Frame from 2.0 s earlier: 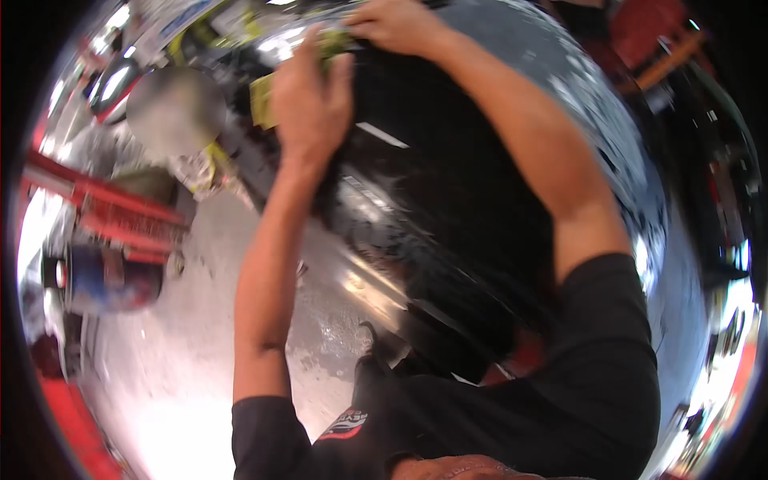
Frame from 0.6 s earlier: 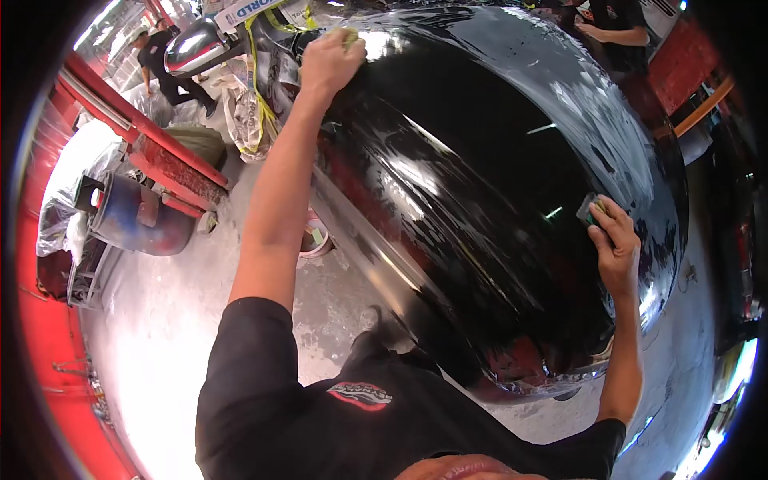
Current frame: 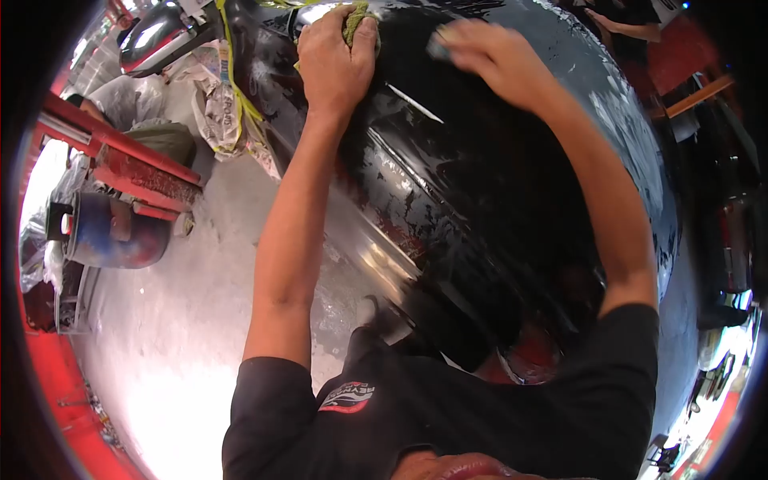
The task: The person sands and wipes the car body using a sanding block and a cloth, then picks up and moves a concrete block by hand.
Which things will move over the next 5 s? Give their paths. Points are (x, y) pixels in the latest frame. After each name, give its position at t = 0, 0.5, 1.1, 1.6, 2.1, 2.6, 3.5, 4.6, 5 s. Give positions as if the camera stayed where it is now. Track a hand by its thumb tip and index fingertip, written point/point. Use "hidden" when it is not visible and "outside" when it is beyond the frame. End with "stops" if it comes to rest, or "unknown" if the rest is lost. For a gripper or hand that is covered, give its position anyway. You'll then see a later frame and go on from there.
yellow-green cloth: (355, 24) (353, 28) (357, 23) (363, 26) (375, 26) (616, 150) (448, 24) (646, 347) (629, 375)
sanding block with gray sandpaper: (442, 44) (413, 61) (415, 32) (570, 95) (658, 227) (663, 232) (632, 387) (650, 384) (617, 387)
left hand: (374, 21)/(355, 7) (366, 21)/(353, 10) (370, 21)/(352, 6) (378, 21)/(362, 6) (390, 22)/(374, 6) (633, 185)/(620, 156) (476, 42)/(452, 16) (654, 356)/(656, 351) (631, 373)/(632, 365)
right hand: (462, 61)/(448, 45) (434, 82)/(417, 63) (439, 55)/(434, 45) (576, 111)/(572, 101) (656, 233)/(656, 220) (663, 241)/(667, 230) (633, 388)/(638, 380) (655, 383)/(655, 377) (623, 385)/(619, 381)

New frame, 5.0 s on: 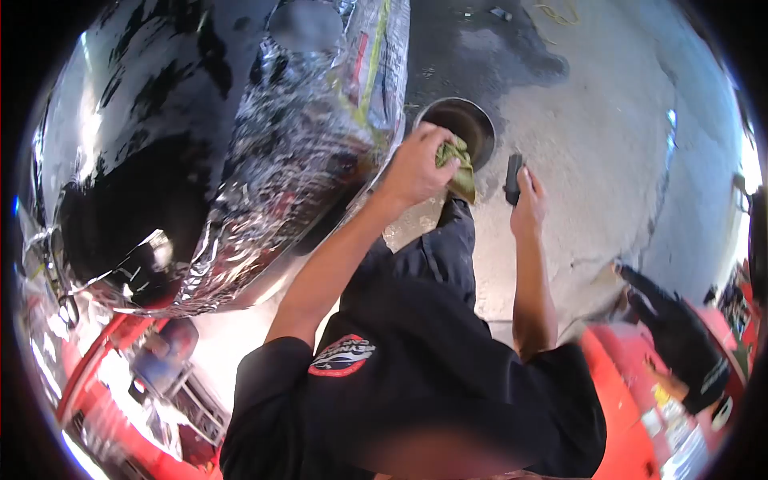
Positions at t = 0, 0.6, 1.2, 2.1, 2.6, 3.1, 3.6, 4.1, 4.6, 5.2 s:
yellow-green cloth: (456, 166) (453, 148) (468, 136) (502, 110) (388, 3) (117, 74) (66, 216) (57, 229) (58, 254) (57, 248)
sanding block with gray sandpaper: (514, 179) (469, 140) (476, 127) (488, 104) (483, 60) (175, 29) (104, 130) (113, 124) (63, 179) (69, 159)
left hand: (455, 160)/(447, 141) (458, 144)/(451, 141) (447, 136)/(445, 132) (517, 121)/(499, 104) (398, 7)/outside (143, 72)/(129, 62) (72, 197)/(65, 206) (67, 223)/(60, 214) (62, 254)/(59, 246) (56, 249)/(53, 243)
right hand: (521, 170)/(517, 164) (471, 141)/(471, 141) (451, 135)/(452, 135) (500, 110)/(488, 107) (485, 58)/(475, 59) (175, 32)/(166, 17) (118, 135)/(102, 128) (125, 126)/(110, 122) (65, 177)/(60, 175) (72, 161)/(68, 160)

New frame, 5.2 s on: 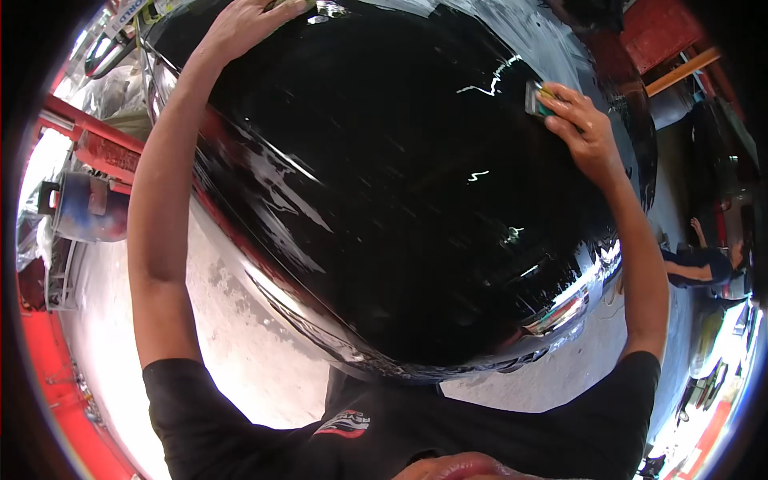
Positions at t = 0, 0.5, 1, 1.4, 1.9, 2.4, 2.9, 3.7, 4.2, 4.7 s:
yellow-green cloth: (294, 4) (315, 7) (315, 12) (315, 11) (315, 11) (315, 11) (307, 7) (296, 3) stops
sanding block with gray sandpaper: (540, 98) (438, 23) (391, 2) outside outside outside outside hidden hidden hidden
left hand: (303, 6)/outside (307, 10)/outside (308, 10)/outside (303, 12)/(298, 2) (302, 21)/(303, 11) (305, 15)/outside (306, 15)/(295, 1) (297, 12)/outside (293, 16)/outside (287, 14)/outside
right hand: (542, 109)/(533, 88) (447, 30)/(435, 13) (410, 11)/(403, 2) outside outside (458, 2)/outside (459, 1)/outside (487, 10)/(485, 1) (497, 1)/outside (515, 6)/outside

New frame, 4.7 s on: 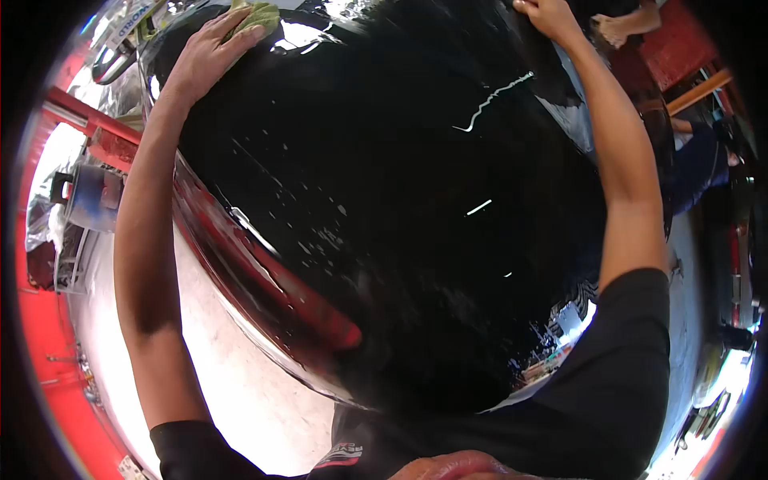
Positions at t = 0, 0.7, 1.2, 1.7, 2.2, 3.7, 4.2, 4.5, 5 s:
sanding block with gray sandpaper: hidden hidden hidden (540, 73) (576, 160) hidden (554, 17) (578, 68) (568, 52)
right hand: (521, 7)/outside (529, 6)/outside (543, 26)/(540, 14) (558, 94)/(545, 72) (583, 168)/(569, 145) (554, 23)/(554, 15) (557, 21)/(558, 14) (588, 73)/(578, 57) (578, 65)/(573, 48)

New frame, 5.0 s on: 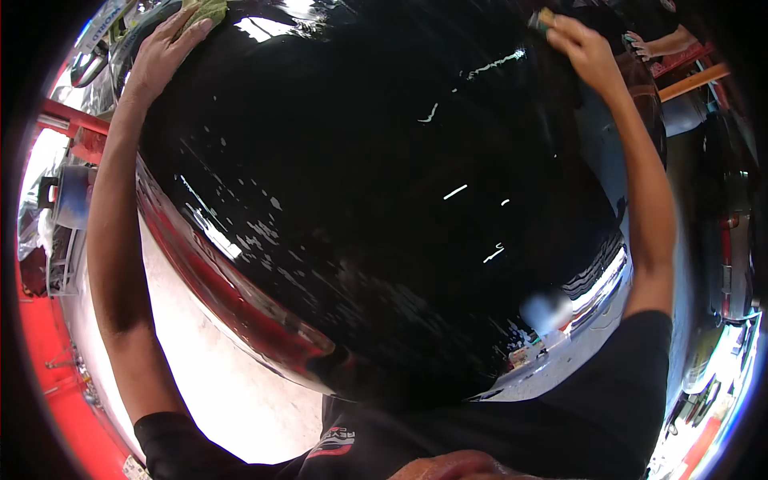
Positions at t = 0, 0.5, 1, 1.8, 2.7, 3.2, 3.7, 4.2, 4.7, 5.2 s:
yellow-green cloth: (206, 12) (207, 22) (197, 29) hidden (202, 12) stops
sanding block with gray sandpaper: (541, 22) hidden hidden outside (555, 41) (572, 70) (578, 77) (545, 89) (489, 32) (526, 9)
left hand: (199, 28)/(189, 7) (197, 33)/(186, 11) (209, 30)/(212, 7) (198, 31)/(196, 6) (199, 25)/(191, 2) (202, 21)/outside unknown
right hand: (552, 36)/(547, 18) outside outside outside (566, 55)/(559, 36) (581, 82)/(575, 61) (583, 82)/(580, 61) (558, 93)/(549, 70) (511, 60)/(502, 44) (521, 25)/(519, 12)

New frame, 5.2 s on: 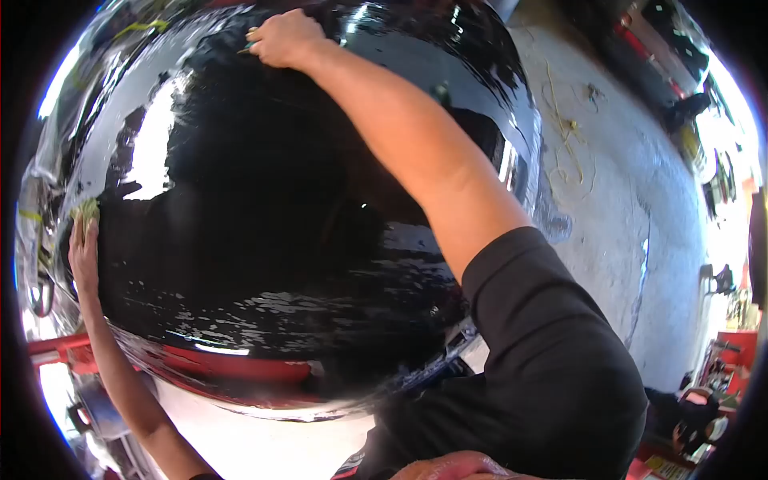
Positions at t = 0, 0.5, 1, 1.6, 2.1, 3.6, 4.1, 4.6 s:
yellow-green cloth: (86, 212) (115, 194) (99, 260) (91, 249) hidden hidden hidden hidden
sanding block with gray sandpaper: (251, 41) (437, 207) (345, 194) (255, 190) (192, 203) hidden hidden (147, 290)
left hand: (89, 222)/(80, 212) (127, 195)/(120, 181) (117, 259)/(102, 246) (98, 253)/(87, 240) (99, 257)/(89, 240) unknown
right hand: (254, 55)/(251, 46) (452, 226)/(439, 202) (365, 201)/(334, 188) (269, 191)/(241, 183) (216, 204)/(190, 198) unknown

